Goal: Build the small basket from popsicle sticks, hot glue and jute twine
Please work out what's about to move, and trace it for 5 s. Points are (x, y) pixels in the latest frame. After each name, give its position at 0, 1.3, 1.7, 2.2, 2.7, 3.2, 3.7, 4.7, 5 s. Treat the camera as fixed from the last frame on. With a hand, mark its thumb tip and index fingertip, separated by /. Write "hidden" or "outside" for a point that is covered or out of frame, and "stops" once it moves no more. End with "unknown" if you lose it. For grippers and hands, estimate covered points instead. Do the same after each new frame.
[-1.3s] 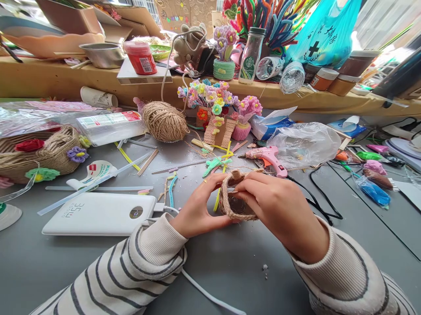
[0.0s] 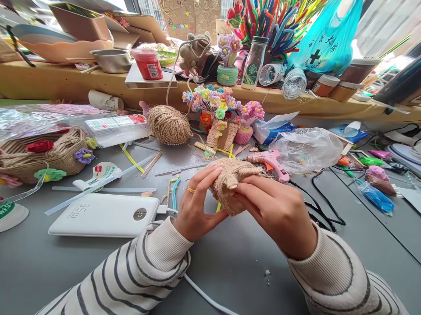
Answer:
small jute twine basket: (232, 186) (233, 188) (232, 189) (232, 189) (233, 192) (234, 192) (245, 203) (238, 190) (236, 192)
left hand: (233, 204)/(224, 171) (234, 207)/(227, 173) (234, 207)/(228, 173) (234, 208)/(229, 174) (234, 208)/(231, 174) (233, 209)/(232, 173) (234, 226)/(236, 182) (234, 207)/(227, 174) (237, 224)/(221, 163)
right hand: (240, 189)/(236, 191) (238, 189)/(232, 189) (240, 190)/(236, 191) (241, 189)/(234, 190) (241, 188)/(234, 189) (242, 189)/(236, 189) (281, 175)/(275, 168) (294, 161)/(286, 159) (304, 158)/(295, 156)

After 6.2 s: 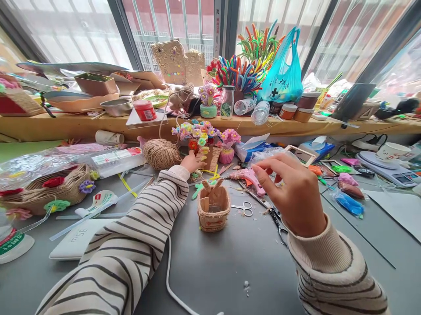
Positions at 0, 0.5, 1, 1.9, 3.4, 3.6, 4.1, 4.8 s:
wooden popsicle stick: hidden hidden hidden (231, 174) (213, 202) (212, 204) stops
right hand: (256, 170)/(255, 173) (262, 165)/(261, 168) (270, 161)/(269, 165) (254, 174)/(251, 167) (216, 196)/(213, 199) (215, 197)/(212, 201) stops

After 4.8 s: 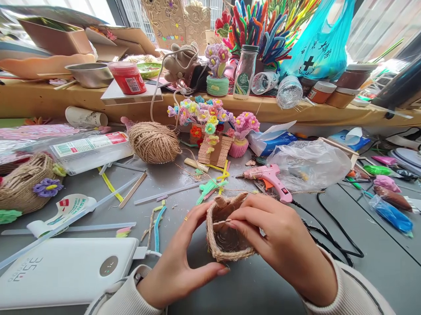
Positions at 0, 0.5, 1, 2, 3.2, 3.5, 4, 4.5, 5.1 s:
left hand: (224, 267)/(216, 207) (225, 264)/(217, 206) (224, 264)/(216, 207) (219, 255)/(219, 209) stops
right hand: (235, 219)/(229, 224) (234, 220)/(228, 223) (234, 221)/(229, 225) (235, 228)/(229, 231) (235, 226)/(229, 230) stops

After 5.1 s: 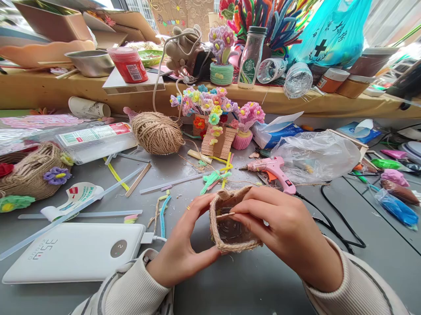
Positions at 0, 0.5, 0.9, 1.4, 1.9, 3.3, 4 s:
wooden popsicle stick: (226, 215) (225, 215) (225, 215) (227, 212) (230, 208) (298, 189) (241, 172)
left hand: (224, 243)/(222, 198) (224, 243)/(223, 198) (224, 243)/(223, 198) (230, 244)/(226, 198) (233, 246)/(227, 197) (295, 225)/(281, 195) (217, 180)/(217, 172)
right hand: (237, 212)/(233, 216) (237, 213)/(232, 217) (237, 213)/(233, 217) (238, 211)/(234, 214) (239, 211)/(237, 209) (360, 174)/(316, 166) (271, 171)/(274, 165)

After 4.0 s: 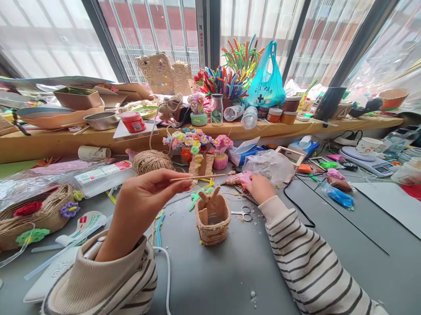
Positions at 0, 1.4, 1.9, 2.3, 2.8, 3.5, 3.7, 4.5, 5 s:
wooden popsicle stick: (201, 177) (199, 182) (195, 188) (195, 188) (196, 186) stops
pink hot glue gun: (242, 180) (267, 153) (266, 158) (267, 157) (267, 157) (267, 156) stops
left hand: (189, 182)/(189, 179) (188, 198)/(190, 192) (189, 200)/(190, 196) (189, 199)/(189, 197) (188, 199)/(189, 194) (187, 197)/(189, 195) stops
right hand: (244, 183)/(247, 178) (256, 171)/(274, 154) (253, 177)/(270, 158) (255, 176)/(271, 156) (255, 176)/(271, 158) (256, 175)/(272, 160) (255, 174)/(272, 159) (256, 174)/(272, 158) (258, 173)/(273, 156)

